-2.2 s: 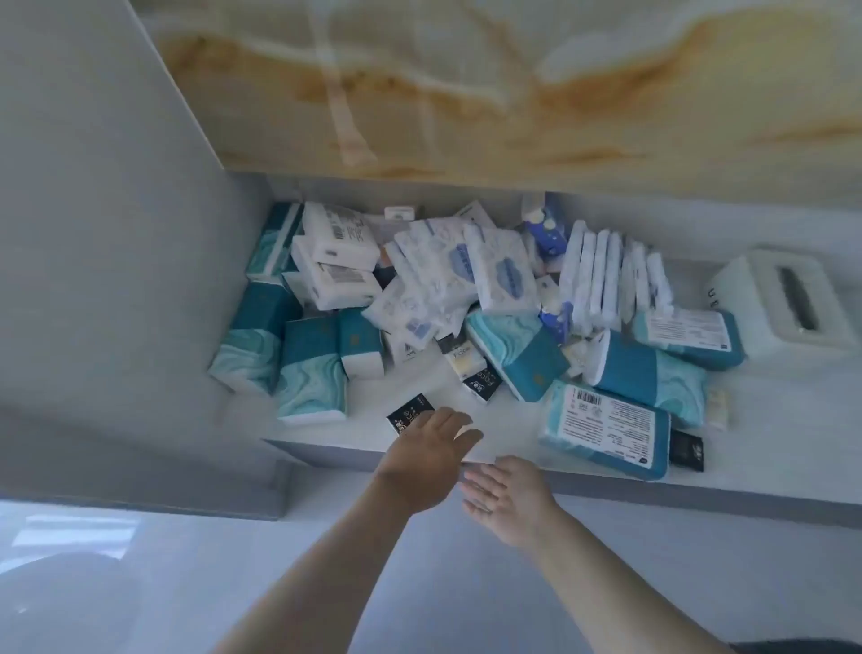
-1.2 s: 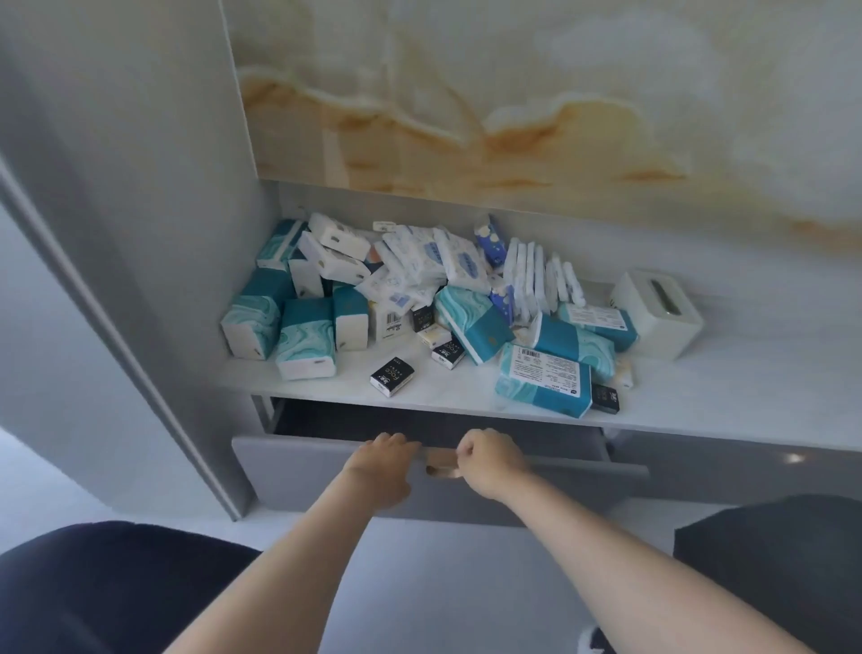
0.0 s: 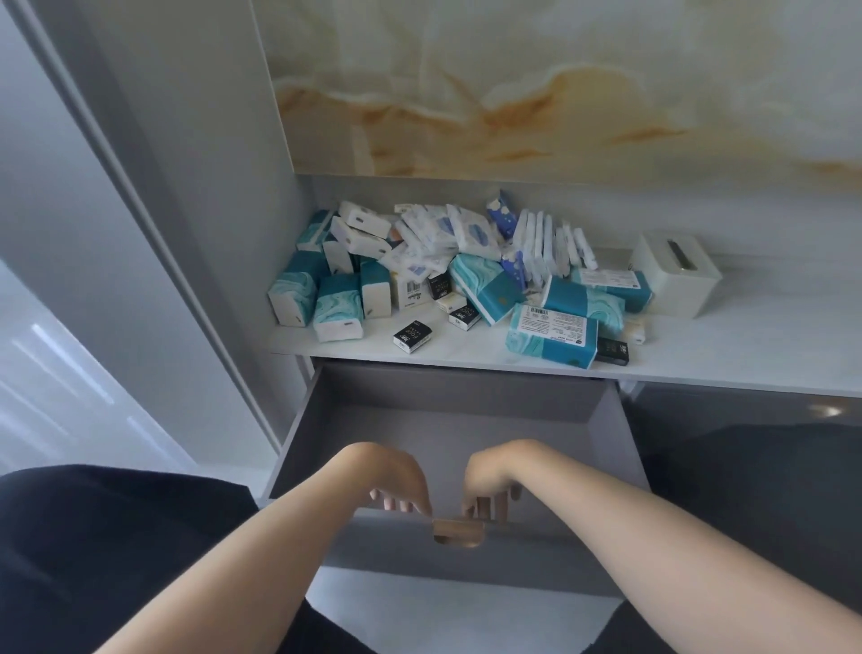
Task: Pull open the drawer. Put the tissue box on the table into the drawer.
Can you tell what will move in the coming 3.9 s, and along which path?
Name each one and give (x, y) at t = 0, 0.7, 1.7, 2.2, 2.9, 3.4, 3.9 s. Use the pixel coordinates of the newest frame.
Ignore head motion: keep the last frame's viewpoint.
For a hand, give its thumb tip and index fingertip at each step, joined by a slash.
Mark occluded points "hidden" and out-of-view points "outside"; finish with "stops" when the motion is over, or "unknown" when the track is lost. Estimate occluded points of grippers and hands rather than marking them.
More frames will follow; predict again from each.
gray drawer: (455, 472) (469, 459) stops
teal tissue pack: (552, 334) (541, 333) (481, 358) (369, 404) (333, 397) (332, 394) (324, 388)
left hand: (429, 512)/(418, 509) (490, 337)/(498, 321) (486, 391)/(481, 322) (371, 438)/(360, 383) (322, 409)/(331, 377) (323, 401)/(328, 377) (316, 327)/(310, 307)
right hand: (468, 505)/(470, 522) (530, 330)/(519, 321) (496, 373)/(483, 326) (359, 386)/(368, 406) (334, 388)/(337, 403) (338, 397)/(347, 388) (351, 329)/(344, 304)

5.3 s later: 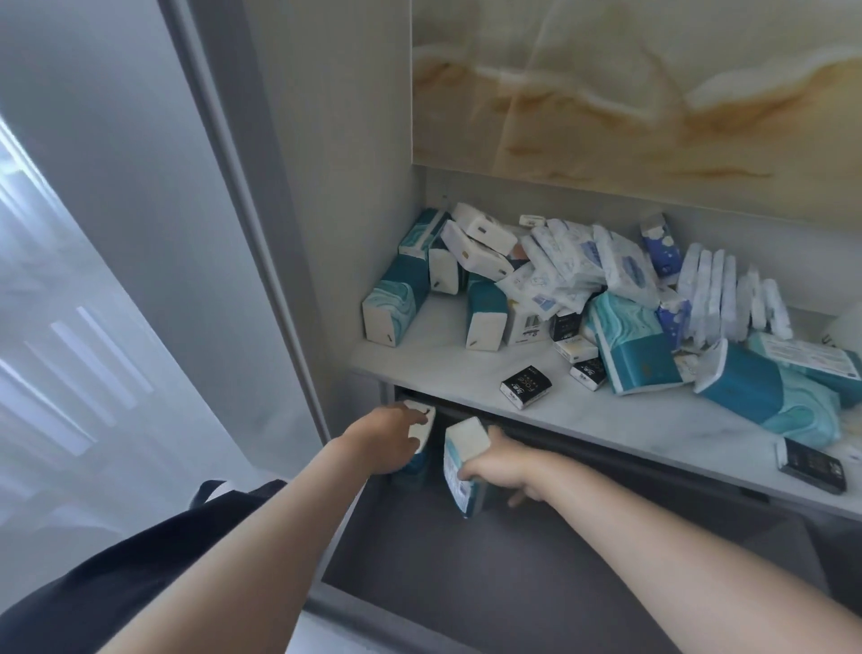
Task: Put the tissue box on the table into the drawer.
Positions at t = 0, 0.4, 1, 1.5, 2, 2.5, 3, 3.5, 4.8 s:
teal tissue pack: (466, 465) (448, 449) (451, 456) (449, 455) (449, 455) (449, 455) (454, 455) (451, 451) (449, 443)
teal tissue pack: (486, 313) (486, 313) (486, 313) (485, 309) (462, 328) (479, 378) (505, 464) (487, 461) (488, 460)
left hand: (414, 436)/(425, 412) (428, 458)/(430, 414) (452, 419)/(452, 407) (473, 338)/(470, 304) (471, 365)/(443, 340) (478, 359)/(459, 356) (443, 466)/(461, 434) (481, 471)/(488, 427) (653, 375)/(623, 337)
right hand: (459, 470)/(481, 444) (427, 475)/(459, 444) (475, 428)/(469, 408) (472, 337)/(496, 296) (466, 368)/(479, 332) (468, 404)/(490, 359) (494, 472)/(521, 457) (480, 469)/(505, 449) (658, 405)/(668, 339)

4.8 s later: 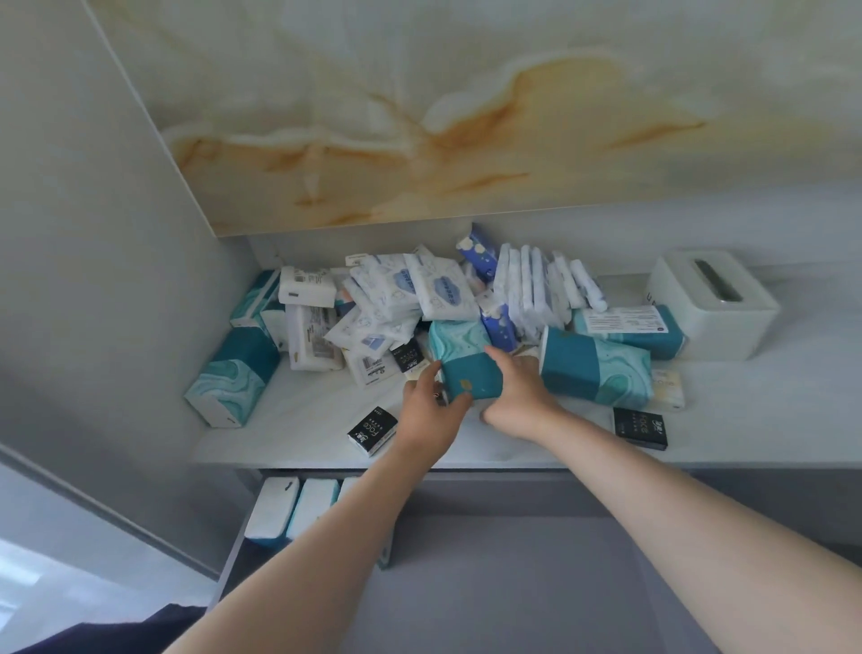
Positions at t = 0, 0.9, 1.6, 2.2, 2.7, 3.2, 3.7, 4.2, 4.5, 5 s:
teal tissue pack: (466, 359) (313, 577) (270, 579) (260, 583) (260, 583) (260, 583) (260, 583) (260, 583) (251, 601) (207, 631)
teal tissue pack: (232, 378) (232, 378) (232, 378) (232, 378) (233, 374) (250, 376) (242, 418) (293, 546) (319, 589) (306, 585)
left hand: (468, 390)/(442, 358) (298, 511)/(304, 527) (234, 591)/(263, 547) (240, 539)/(252, 501) (226, 424)/(206, 380) (256, 417)/(217, 385) (241, 423)/(207, 420) (210, 533)/(241, 524) (232, 613)/(270, 558) (278, 631)/(291, 536)
right hand: (485, 416)/(485, 346) (294, 558)/(312, 549) (240, 623)/(274, 570) (268, 548)/(257, 536) (237, 418)/(208, 378) (235, 404)/(225, 375) (199, 488)/(242, 390) (263, 551)/(281, 526) (265, 616)/(302, 578) (291, 603)/(316, 559)

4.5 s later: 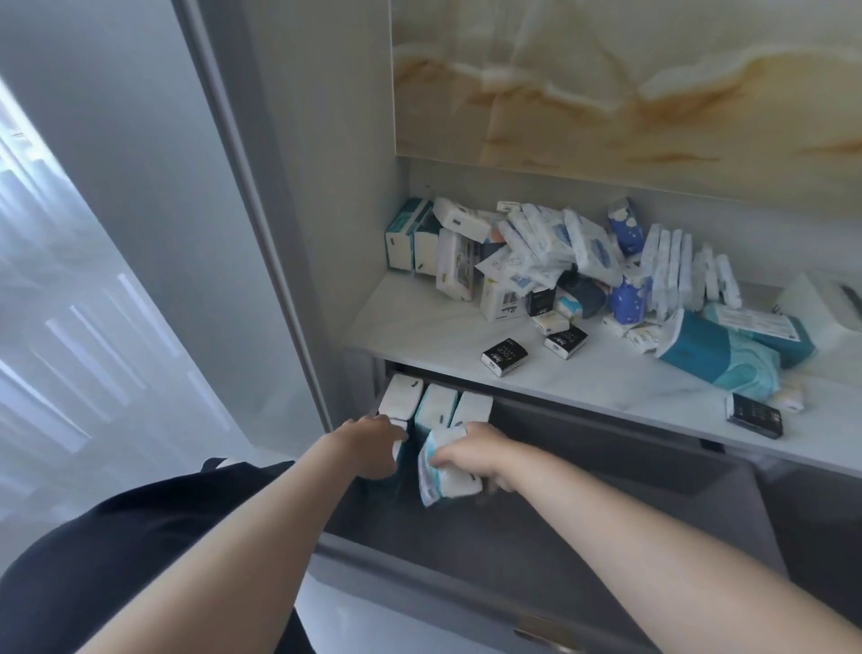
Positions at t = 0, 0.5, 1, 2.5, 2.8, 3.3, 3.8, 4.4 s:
teal tissue pack: (391, 458) (382, 465) (385, 441) stops
teal tissue pack: (448, 465) (421, 464) (426, 467) (435, 472) (435, 472) (426, 466) (416, 443) (421, 463)
teal tissue pack: (718, 355) (718, 355) (718, 355) (633, 336) (563, 353) (512, 484) (458, 472) (458, 474)
left hand: (387, 459)/(410, 431) (411, 486)/(423, 420) (410, 485)/(432, 421) (631, 318)/(604, 312) (548, 340)/(535, 339) (443, 459)/(454, 419) (462, 492)/(468, 433) (440, 483)/(466, 421)
right hand: (428, 463)/(445, 449) (426, 468)/(442, 444) (451, 457)/(442, 434) (688, 354)/(703, 301) (630, 337)/(625, 337) (525, 472)/(531, 449) (464, 480)/(479, 458) (487, 464)/(491, 413)

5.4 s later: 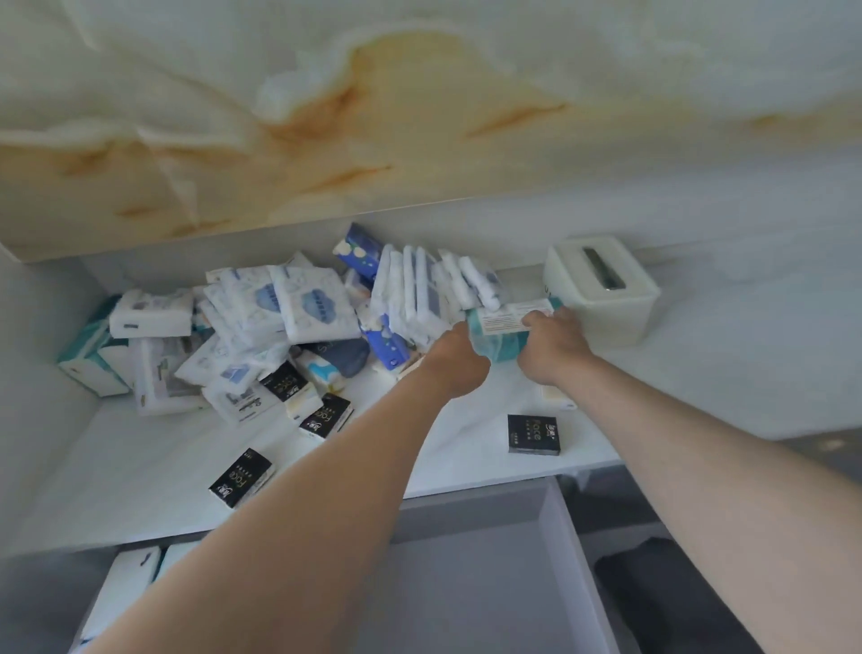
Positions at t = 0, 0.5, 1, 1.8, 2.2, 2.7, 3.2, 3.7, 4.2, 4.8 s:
teal tissue pack: (513, 329) (508, 339) (434, 375) outside outside outside outside outside stops
teal tissue pack: (92, 351) (92, 351) (92, 351) (92, 351) (92, 351) (92, 351) (92, 351) (92, 351) (92, 351) (85, 331)
teal tissue pack: (120, 361) (120, 361) (120, 361) (120, 361) (120, 361) (120, 361) (120, 361) (120, 361) (120, 361) (96, 379)
left hand: (482, 354)/(474, 329) (501, 360)/(466, 317) (418, 400)/(393, 360) outside/(165, 616) outside outside outside outside (40, 559)/(66, 522) (82, 395)/(56, 341)
right hand: (529, 351)/(532, 322) (548, 349)/(546, 311) (485, 389)/(468, 344) outside/(193, 630) outside outside outside outside (98, 565)/(60, 583) (96, 387)/(72, 341)

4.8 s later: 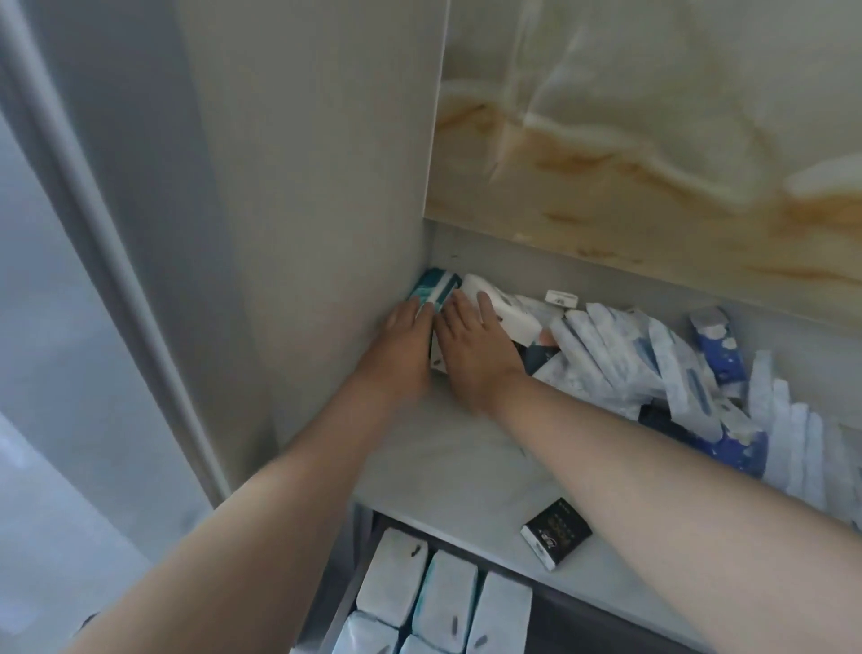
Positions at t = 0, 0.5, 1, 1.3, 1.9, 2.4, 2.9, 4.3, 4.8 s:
teal tissue pack: (431, 295) (433, 300) (429, 319) (412, 367) (406, 537) (461, 631) outside outside outside
teal tissue pack: (444, 351) (458, 340) (461, 367) (457, 430) outside outside outside outside outside
left hand: (426, 358)/(426, 299) (429, 356)/(430, 334) (424, 369)/(414, 334) (412, 421)/(403, 367) (390, 561)/(380, 484) (386, 587)/(406, 567) outside outside/(424, 605) outside
right hand: (444, 358)/(440, 306) (458, 363)/(442, 317) (479, 374)/(455, 351) (485, 435)/(463, 424) outside/(461, 644) outside/(514, 613) outside outside outside

